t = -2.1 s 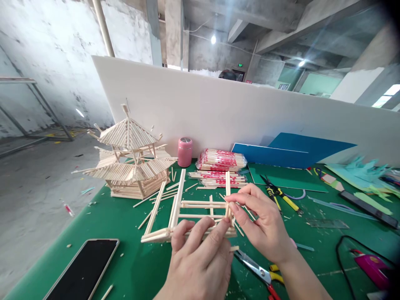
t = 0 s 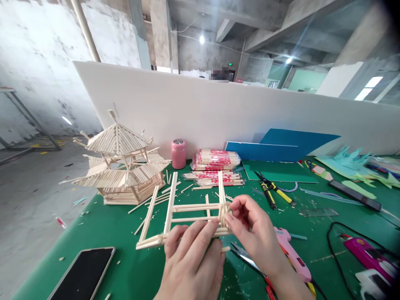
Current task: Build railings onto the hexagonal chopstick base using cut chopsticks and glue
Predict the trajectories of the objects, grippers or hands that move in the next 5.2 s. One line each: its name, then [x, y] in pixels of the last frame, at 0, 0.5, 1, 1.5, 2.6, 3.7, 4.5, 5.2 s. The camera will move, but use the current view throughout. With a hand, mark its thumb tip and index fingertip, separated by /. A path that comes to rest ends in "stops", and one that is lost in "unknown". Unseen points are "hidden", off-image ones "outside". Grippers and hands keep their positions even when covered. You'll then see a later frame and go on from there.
hexagonal chopstick base with posts: [182, 223] [180, 235] [181, 234] [181, 234] stops
short cut chopstick piece: [223, 214] [223, 224] stops
short cut chopstick piece: [226, 249] [229, 269] stops
left hand: [218, 247]/[225, 247] [214, 255]/[224, 262] [218, 261]/[228, 261] [216, 257]/[226, 260] [219, 262]/[227, 264] [220, 264]/[228, 266] [223, 265]/[230, 265] [225, 265]/[231, 263]
right hand: [228, 215]/[232, 214] [227, 226]/[224, 215] [228, 225]/[223, 220] [228, 227]/[222, 216] [228, 224]/[221, 215] [237, 233]/[235, 221] [230, 227]/[221, 217] [229, 224]/[220, 215]

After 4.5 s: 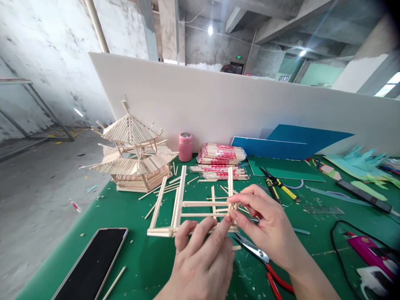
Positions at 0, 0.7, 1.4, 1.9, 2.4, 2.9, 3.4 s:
hexagonal chopstick base with posts: [191, 215] [192, 214] [192, 214] [192, 214] [192, 213] [195, 215] [199, 215]
short cut chopstick piece: [236, 247] [236, 247] [235, 247] [236, 248] [234, 247] [213, 239] [187, 242]
left hand: [229, 245]/[235, 245] [231, 245]/[236, 244] [228, 244]/[234, 243] [228, 245]/[233, 244] [228, 244]/[234, 243] [199, 243]/[212, 240] [181, 247]/[190, 246]
right hand: [236, 212]/[228, 203] [236, 210]/[227, 202] [238, 210]/[230, 196] [233, 213]/[225, 203] [243, 213]/[241, 192] [235, 226]/[235, 221] [241, 224]/[239, 218]

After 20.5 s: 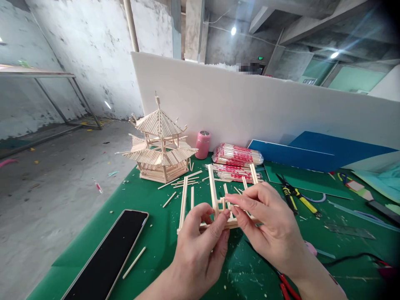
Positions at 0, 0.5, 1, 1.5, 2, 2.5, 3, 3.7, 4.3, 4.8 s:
hexagonal chopstick base with posts: [217, 212] [218, 212] [218, 213] [221, 216] [220, 216] [225, 221] [228, 225] [229, 225] [229, 239] [228, 242]
short cut chopstick piece: [224, 205] [224, 205] [224, 205] [225, 208] [225, 211] [228, 220] [228, 224] [230, 223] [235, 245] [236, 251]
left hand: [217, 231]/[229, 215] [217, 231]/[230, 213] [217, 233]/[229, 217] [218, 233]/[227, 217] [217, 235]/[229, 223] [217, 244]/[232, 231] [218, 248]/[233, 236] [219, 244]/[235, 234] [222, 271]/[236, 259] [227, 275]/[241, 265]
right hand: [239, 210]/[226, 198] [236, 210]/[223, 198] [241, 209]/[229, 195] [250, 209]/[241, 191] [242, 210]/[231, 198] [303, 237]/[300, 224] [287, 247]/[287, 234] [267, 245]/[270, 227] [255, 247]/[251, 230] [251, 247]/[242, 244]

